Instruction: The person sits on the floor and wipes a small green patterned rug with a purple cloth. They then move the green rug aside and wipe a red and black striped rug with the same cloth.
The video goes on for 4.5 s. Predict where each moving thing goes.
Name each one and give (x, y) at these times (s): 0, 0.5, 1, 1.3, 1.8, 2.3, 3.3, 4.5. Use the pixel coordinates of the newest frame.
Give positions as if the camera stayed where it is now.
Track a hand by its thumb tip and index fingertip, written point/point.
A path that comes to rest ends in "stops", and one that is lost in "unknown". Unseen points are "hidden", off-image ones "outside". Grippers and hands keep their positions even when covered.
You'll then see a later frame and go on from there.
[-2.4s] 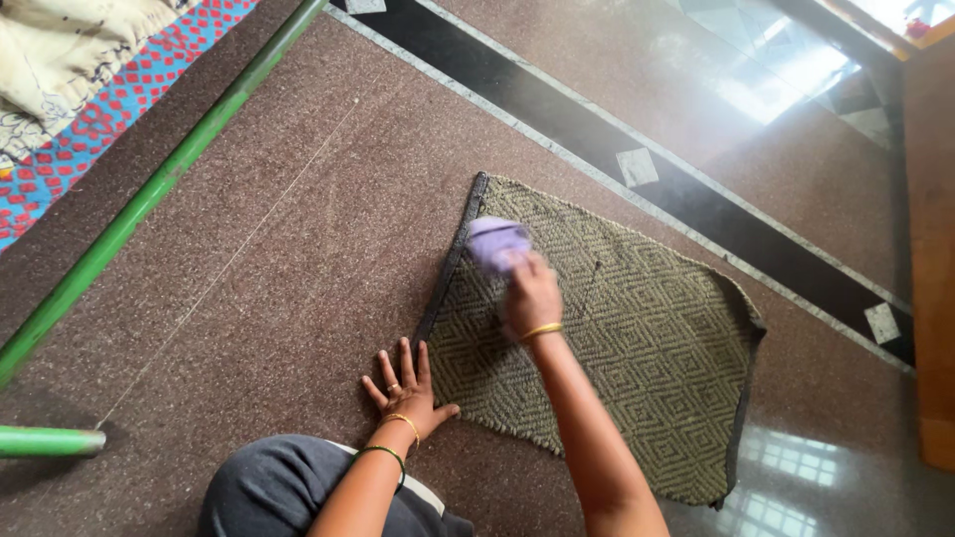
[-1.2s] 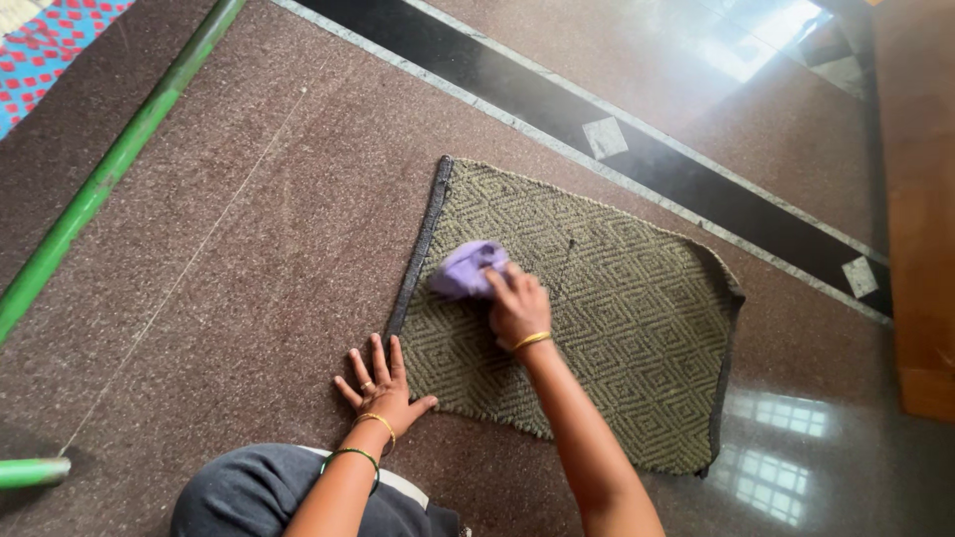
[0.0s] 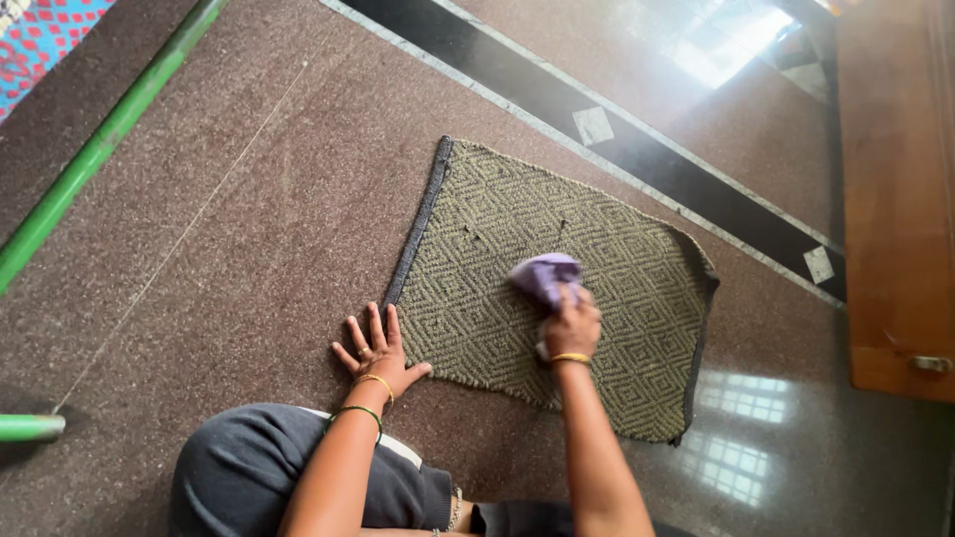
purple cloth: (548, 279) (483, 288) (564, 322) (563, 312) (473, 318) (623, 330) (632, 292) (649, 270)
green patterned rug: (555, 291) (555, 291) (555, 291) (555, 291) (492, 277) (495, 268) stops
left hand: (429, 371)/(388, 306) (429, 371)/(387, 305) (430, 370)/(387, 304) (424, 370)/(378, 305) (459, 385)/(441, 324) (462, 374)/(448, 321) stops
right hand: (562, 310)/(561, 286) (503, 319)/(489, 311) (568, 361)/(575, 332) (559, 358)/(571, 326) (494, 358)/(488, 328) (621, 372)/(634, 345) (629, 330)/(642, 305) (650, 305)/(662, 281)

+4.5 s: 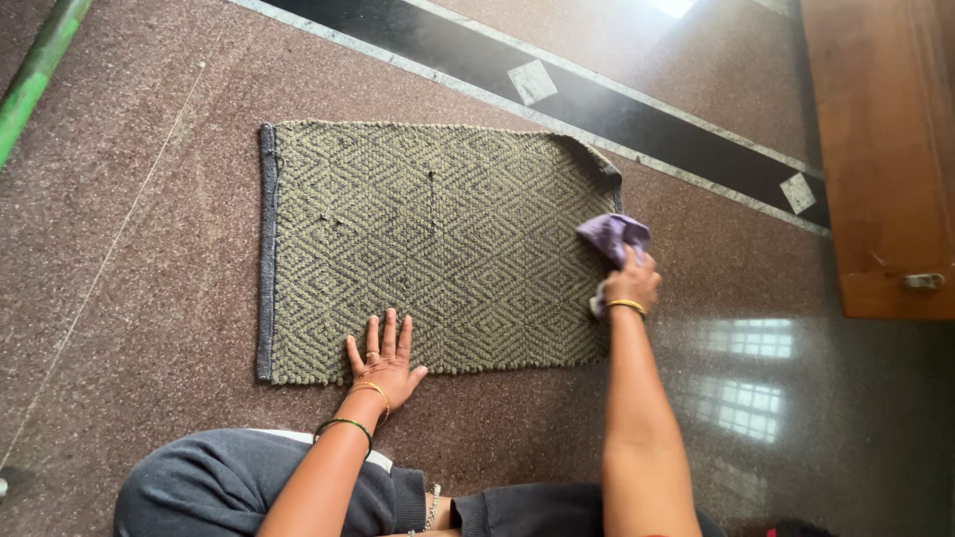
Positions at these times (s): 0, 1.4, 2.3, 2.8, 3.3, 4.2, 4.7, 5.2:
purple cloth: (615, 237) (456, 192) (521, 185) (488, 276) (518, 244) (422, 339) (630, 253) (470, 276)
green patterned rug: (440, 251) (440, 251) (440, 251) (429, 264) (443, 217) (420, 181) stops
left hand: (423, 369)/(406, 318) (416, 308)/(392, 259) (413, 309)/(390, 260) (412, 307)/(388, 259) (424, 236)/(411, 185) (444, 377)/(412, 318) (444, 375)/(405, 312) (446, 376)/(406, 313)
right hand: (619, 274)/(630, 247) (485, 216)/(473, 195) (546, 215)/(536, 193) (525, 300)/(506, 279) (525, 283)/(529, 250) (459, 365)/(439, 339) (631, 287)/(643, 259) (503, 288)/(486, 271)

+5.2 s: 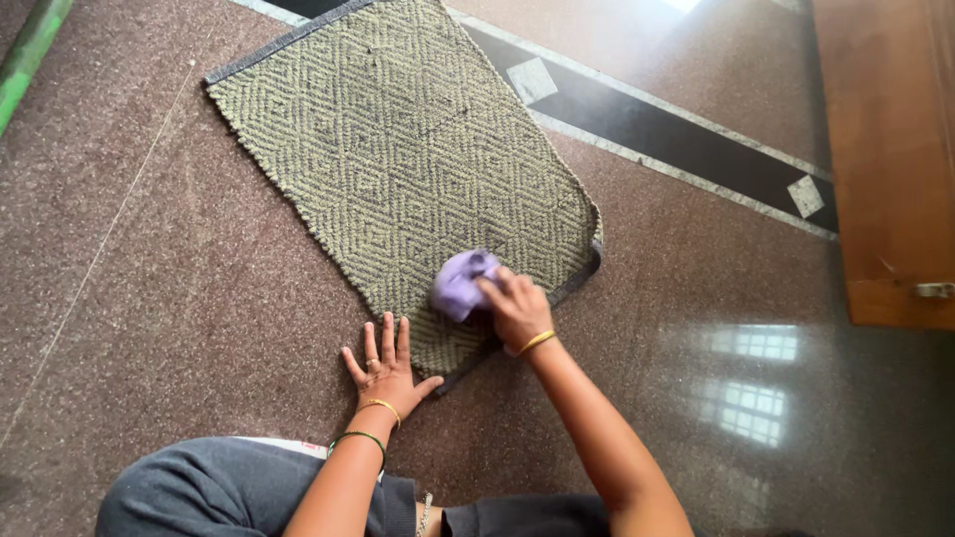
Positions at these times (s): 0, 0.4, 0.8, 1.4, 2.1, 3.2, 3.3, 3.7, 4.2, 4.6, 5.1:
purple cloth: (466, 283) (601, 221) (601, 222) (643, 225) (537, 268) (539, 235) (450, 272) (437, 269) (405, 296) (566, 220) (474, 274)
right hand: (500, 297)/(483, 278) (614, 258)/(614, 228) (616, 260)/(616, 229) (641, 258)/(655, 238) (556, 305)/(551, 275) (550, 267)/(552, 249) (485, 306)/(469, 289) (471, 293)/(457, 272) (447, 306)/(430, 292) (589, 258)/(584, 229) (509, 299)/(491, 275)

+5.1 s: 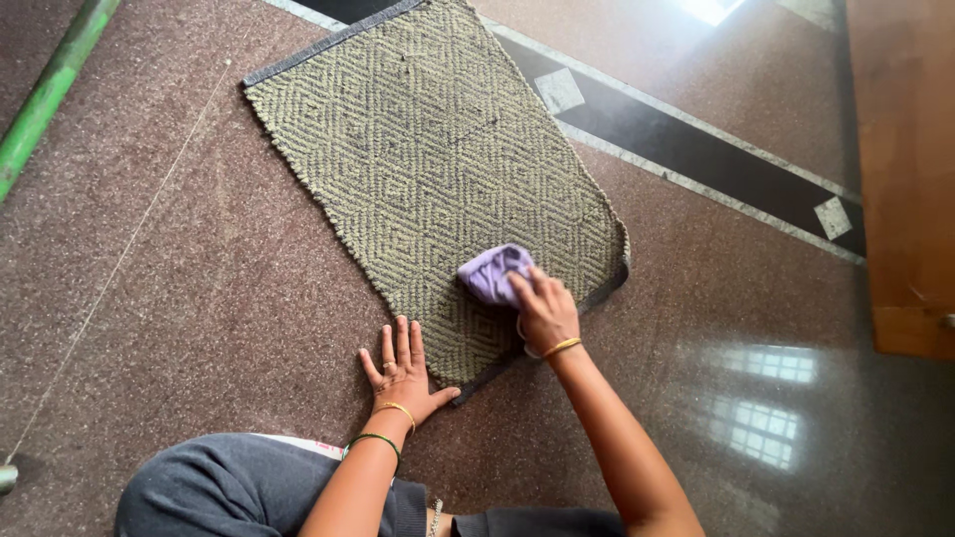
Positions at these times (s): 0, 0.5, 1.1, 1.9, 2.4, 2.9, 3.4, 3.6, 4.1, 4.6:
purple cloth: (497, 274) (646, 235) (501, 321) (536, 272) (427, 338) (562, 260) (604, 251) (618, 247) (398, 304) (497, 242)
green patterned rug: (443, 189) (443, 189) (464, 235) (478, 255) stops
right hand: (531, 301)/(514, 277) (648, 264)/(664, 237) (525, 347)/(514, 319) (563, 302)/(555, 277) (463, 369)/(441, 342) (574, 298)/(572, 264) (618, 294)/(618, 265) (616, 282)/(624, 254) (436, 323)/(420, 300) (521, 273)/(504, 249)

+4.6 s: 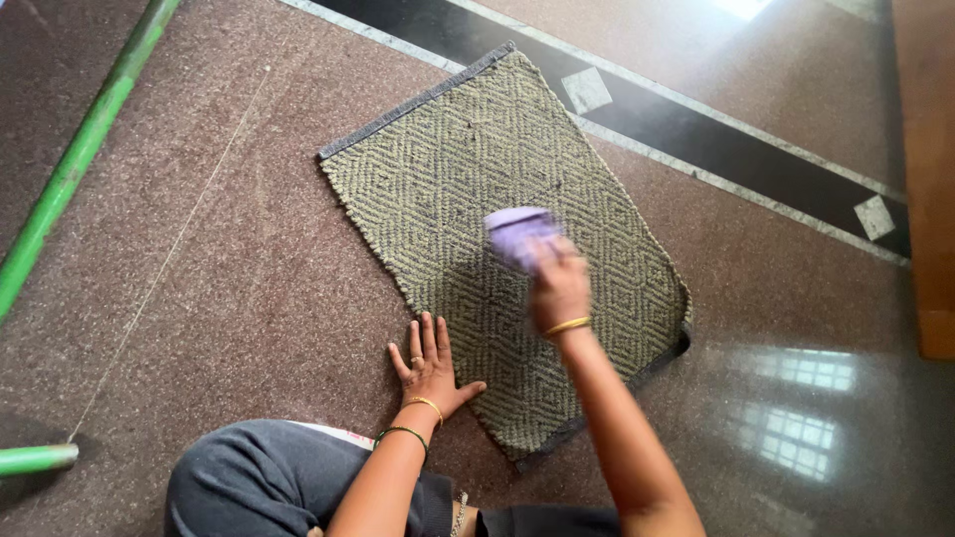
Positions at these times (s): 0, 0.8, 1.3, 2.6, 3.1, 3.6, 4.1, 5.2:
purple cloth: (522, 237) (557, 236) (535, 330) (507, 257) (556, 214) (484, 226) (399, 232) (423, 225)
green patterned rug: (510, 251) (510, 251) (532, 296) (538, 286) stops
left hand: (483, 387)/(437, 317) (484, 390)/(433, 320) (470, 386)/(423, 321) (473, 389)/(418, 317) stops
right hand: (546, 268)/(529, 244) (578, 276)/(573, 260) (566, 358)/(551, 329) (534, 285)/(523, 266) (573, 254)/(560, 241) (512, 255)/(504, 235) (425, 247)/(416, 242) (457, 250)/(441, 230)

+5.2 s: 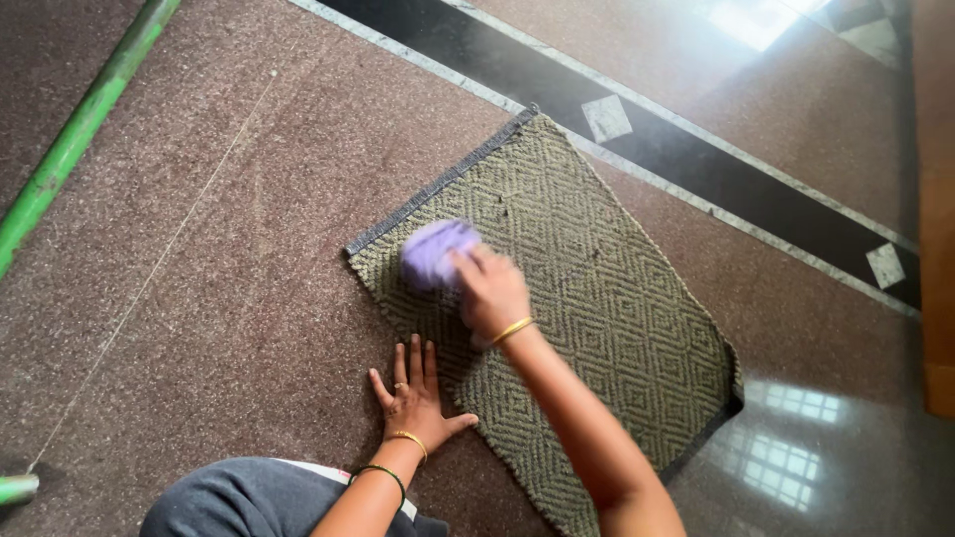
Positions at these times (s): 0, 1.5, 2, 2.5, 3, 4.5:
purple cloth: (439, 254) outside outside outside outside (596, 349)
green patterned rug: (551, 319) (637, 195) (856, 418) (815, 395) stops
red and black striped rug: hidden outside outside outside outside (575, 343)
left hand: (476, 424)/(424, 344) (829, 225)/(824, 195) outside (760, 432)/(761, 361) (565, 465)/(566, 386) (424, 340)/(391, 288)
right hand: (472, 281)/(457, 260) outside outside outside outside (646, 340)/(640, 326)

